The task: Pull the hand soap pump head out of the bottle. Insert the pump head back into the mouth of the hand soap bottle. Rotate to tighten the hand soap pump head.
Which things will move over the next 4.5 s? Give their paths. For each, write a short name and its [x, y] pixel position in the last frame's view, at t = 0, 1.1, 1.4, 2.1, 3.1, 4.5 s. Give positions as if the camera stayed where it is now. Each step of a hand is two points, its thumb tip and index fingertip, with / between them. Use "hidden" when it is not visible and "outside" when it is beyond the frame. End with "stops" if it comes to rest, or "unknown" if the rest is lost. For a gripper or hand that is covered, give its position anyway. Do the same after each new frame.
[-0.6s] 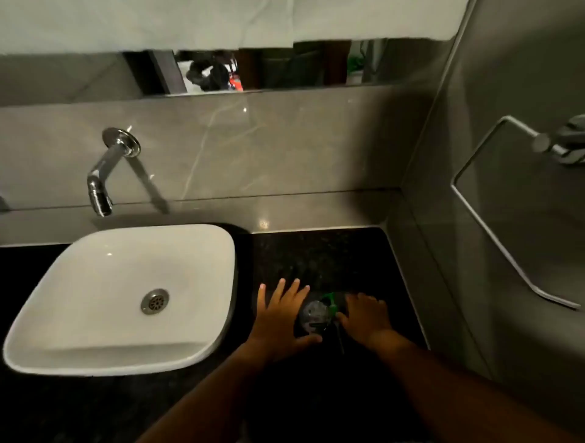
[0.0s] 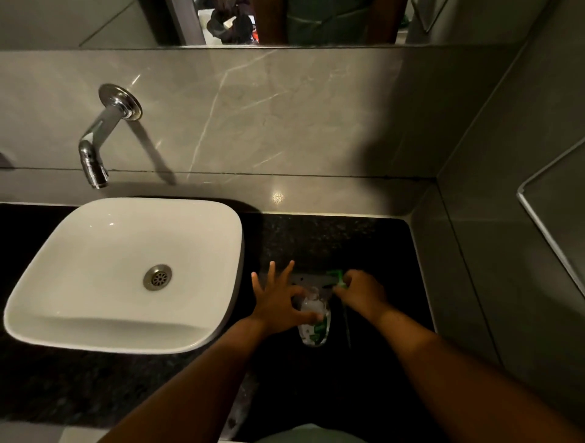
green soap pump head: [339, 280] [313, 278] [310, 277] [312, 278] [317, 282] [318, 276]
right hand: [333, 287]/[341, 286] [310, 291]/[318, 263] [299, 296]/[324, 258] [299, 291]/[322, 261] [305, 295]/[326, 264] [310, 292]/[311, 279]

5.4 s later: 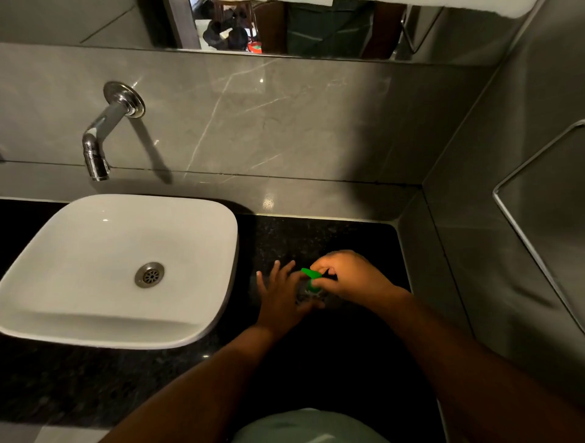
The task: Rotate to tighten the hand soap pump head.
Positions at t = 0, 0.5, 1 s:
right hand: [312, 283]/[310, 272] [314, 288]/[310, 287] [324, 278]/[299, 268]

